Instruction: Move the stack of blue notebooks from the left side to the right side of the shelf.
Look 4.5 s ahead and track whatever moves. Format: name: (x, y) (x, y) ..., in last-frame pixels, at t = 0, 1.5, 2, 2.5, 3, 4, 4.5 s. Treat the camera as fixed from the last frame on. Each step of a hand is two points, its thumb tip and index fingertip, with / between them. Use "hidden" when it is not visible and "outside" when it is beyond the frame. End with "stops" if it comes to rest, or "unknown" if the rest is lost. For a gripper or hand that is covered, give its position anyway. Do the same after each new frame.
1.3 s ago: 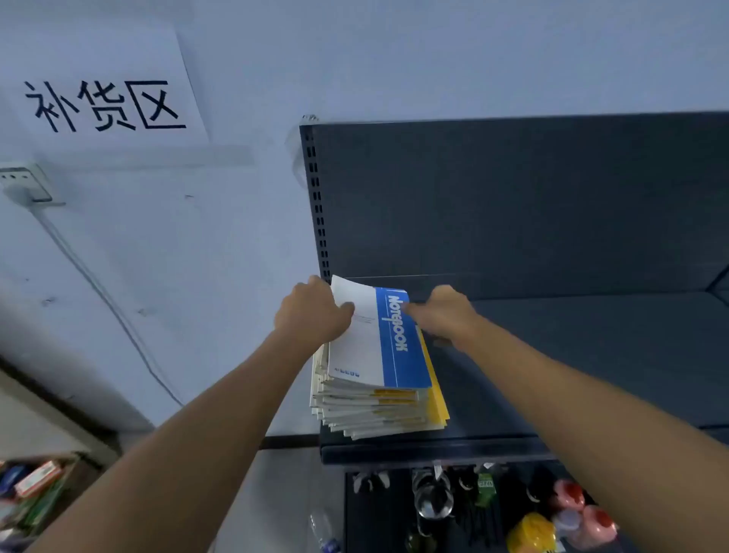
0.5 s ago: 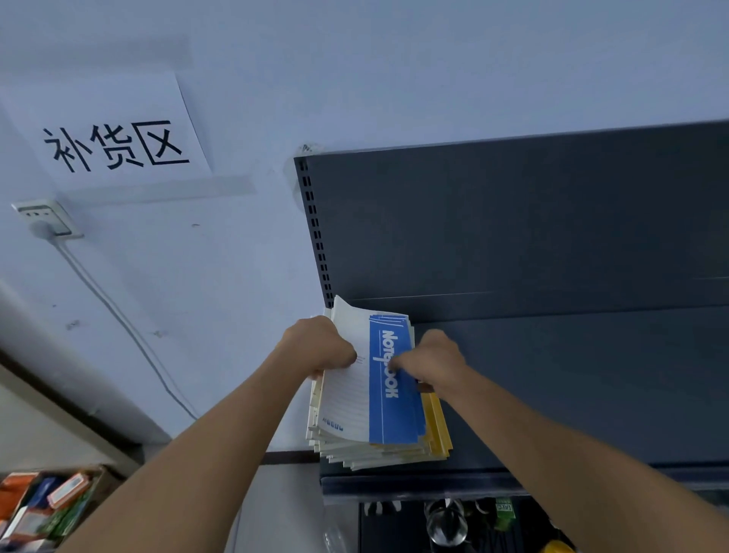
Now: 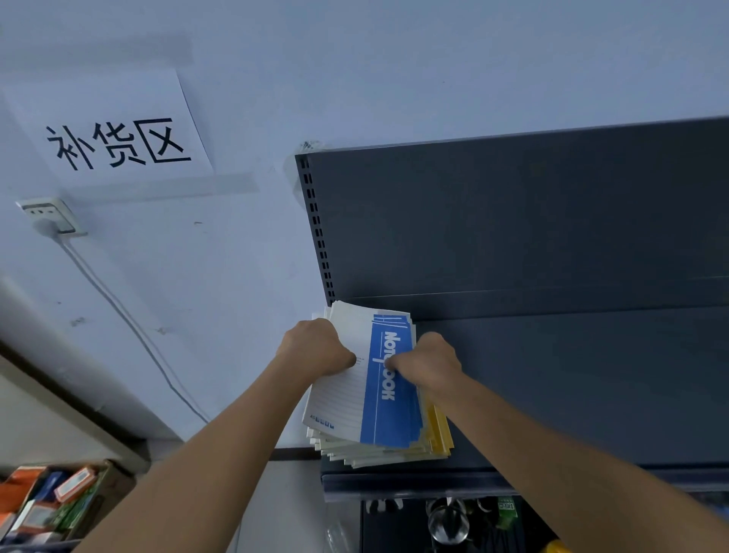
stack of blue notebooks: (364, 374) (372, 384) (412, 344) (548, 377) outside outside outside
left hand: (352, 353)/(330, 345) (353, 355)/(339, 350) (382, 312)/(362, 306) (512, 331)/(489, 313) outside outside outside
right hand: (381, 361)/(406, 354) (398, 364)/(407, 365) (437, 315)/(440, 316) (572, 353)/(591, 359) outside outside outside

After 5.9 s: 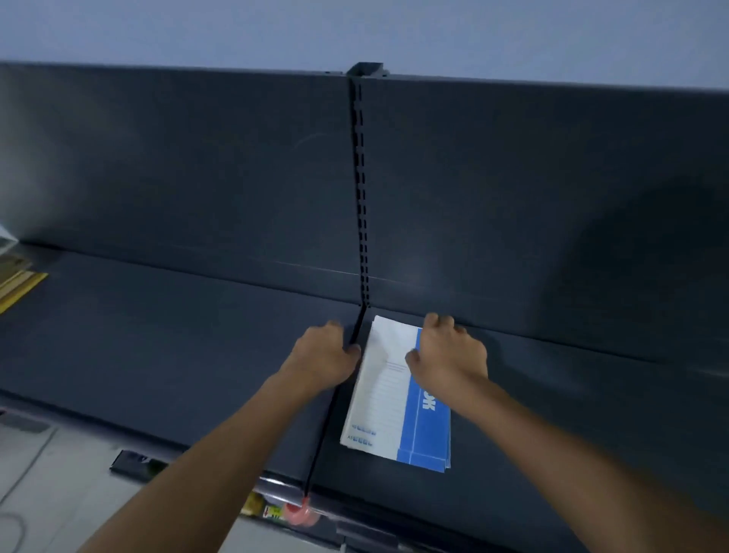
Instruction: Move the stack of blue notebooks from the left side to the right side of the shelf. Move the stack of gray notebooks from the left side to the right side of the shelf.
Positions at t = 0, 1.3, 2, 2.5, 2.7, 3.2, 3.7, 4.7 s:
left hand: (355, 342)/(339, 344) outside outside outside outside outside outside outside
right hand: (414, 345)/(430, 329) outside outside outside outside outside outside outside

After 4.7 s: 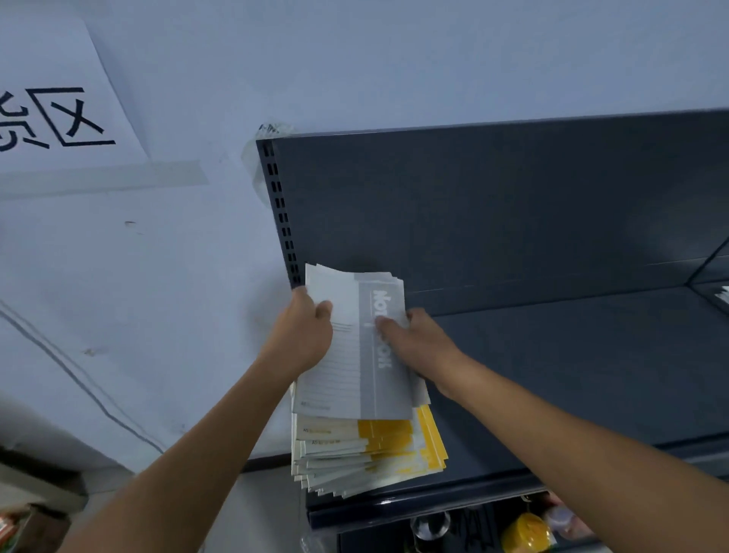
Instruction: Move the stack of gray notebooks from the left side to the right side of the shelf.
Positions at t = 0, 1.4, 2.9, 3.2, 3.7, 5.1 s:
stack of gray notebooks: (355, 344) outside outside outside outside hidden
left hand: (324, 297)/(312, 293) outside outside outside outside outside
right hand: (380, 313)/(392, 318) outside outside outside outside outside

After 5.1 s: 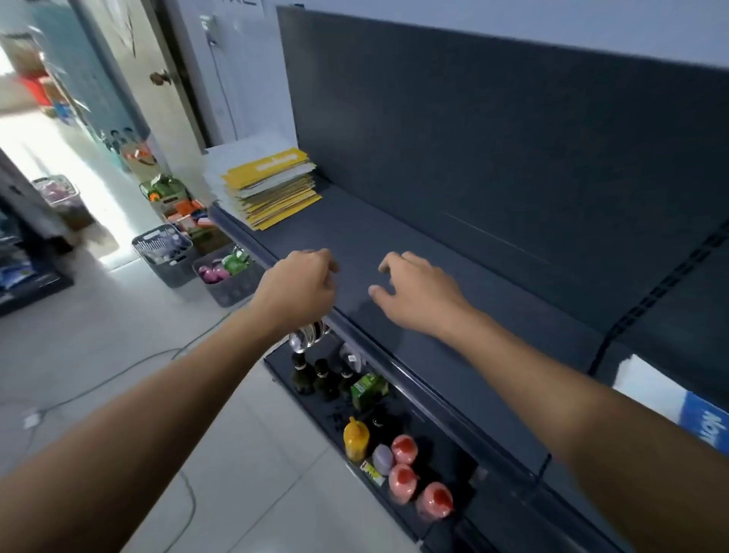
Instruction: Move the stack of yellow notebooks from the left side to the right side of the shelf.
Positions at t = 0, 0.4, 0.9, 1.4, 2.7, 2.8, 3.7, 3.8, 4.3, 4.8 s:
stack of yellow notebooks: (257, 160) (257, 160) (257, 160) (257, 160) (247, 155) (248, 156) (260, 151) (266, 158) (319, 213) (427, 364)
left hand: (326, 272)/(334, 268) (224, 229)/(232, 229) (235, 156)/(245, 156) (243, 132)/(251, 132) (244, 146)/(240, 140) (247, 144)/(244, 139) (261, 135)/(265, 133) (269, 141)/(272, 137) (327, 188)/(336, 177) (441, 326)/(459, 299)
right hand: (371, 283)/(383, 270) (277, 228)/(290, 222) (267, 179)/(279, 178) (273, 160)/(287, 163) (267, 164)/(273, 165) (267, 164)/(272, 165) (276, 151)/(275, 159) (284, 158)/(279, 165) (342, 218)/(336, 235) (466, 389)/(461, 415)

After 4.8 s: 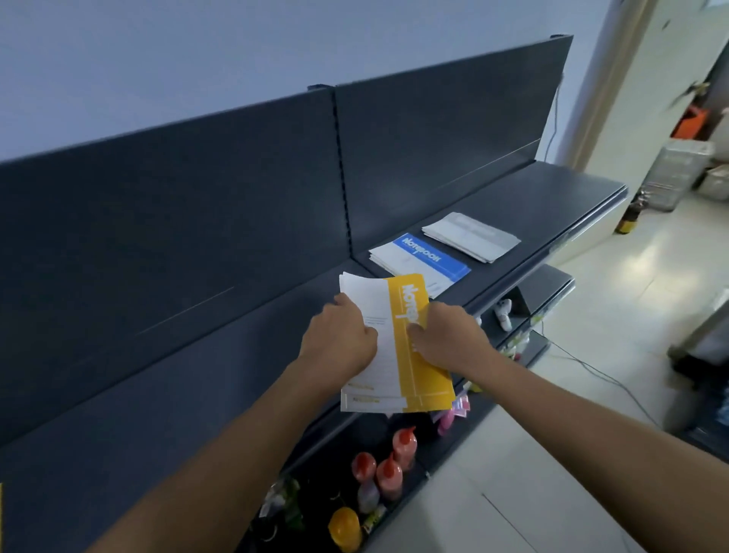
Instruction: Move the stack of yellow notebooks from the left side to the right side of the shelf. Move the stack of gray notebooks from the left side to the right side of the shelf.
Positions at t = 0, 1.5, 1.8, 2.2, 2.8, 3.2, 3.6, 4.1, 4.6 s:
stack of yellow notebooks: (391, 343) (609, 209) (587, 197) (543, 194) (522, 205) (522, 207) (514, 204) (514, 204) hidden
left hand: (364, 321)/(340, 304) (574, 205)/(563, 197) (560, 196)/(546, 190) (515, 198)/(500, 194) (499, 212)/(484, 207) (499, 215)/(483, 207) (489, 198)/(476, 195) (433, 241)/(418, 242) (357, 413)/(332, 423)
right hand: (414, 321)/(429, 332) (618, 202)/(625, 204) (588, 193)/(595, 193) (544, 190)/(545, 187) (520, 201)/(516, 197) (515, 205)/(512, 199) (502, 190)/(499, 183) (445, 219)/(432, 213) (361, 360)/(338, 355)

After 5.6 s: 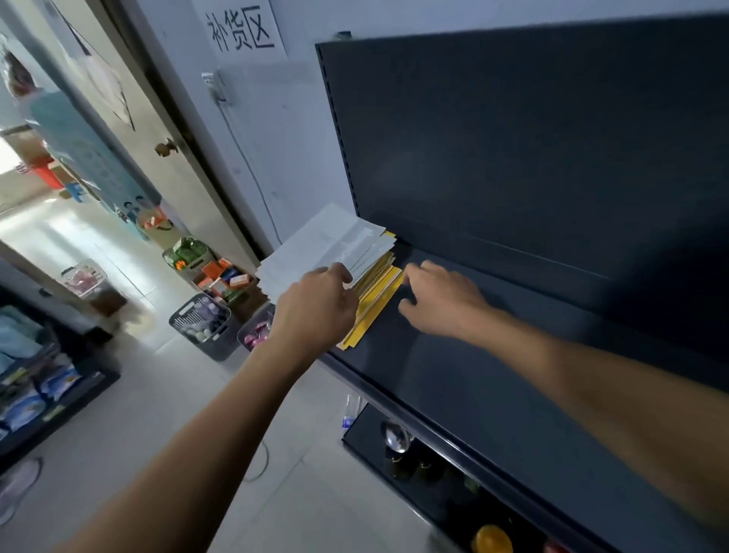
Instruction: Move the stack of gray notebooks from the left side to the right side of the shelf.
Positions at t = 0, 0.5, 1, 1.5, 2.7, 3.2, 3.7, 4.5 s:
stack of gray notebooks: (325, 249) (325, 249) (322, 252) (315, 255) (303, 250) (324, 246) (407, 296) outside
left hand: (350, 282)/(349, 271) (311, 227)/(316, 222) (306, 233)/(303, 223) (301, 243)/(292, 230) (293, 222)/(279, 216) (312, 224)/(303, 221) (398, 268)/(395, 252) outside
right hand: (401, 297)/(411, 286) (371, 259)/(382, 256) (348, 270)/(346, 283) (341, 266)/(348, 265) (328, 261)/(341, 265) (340, 251)/(354, 257) (432, 302)/(453, 313) outside

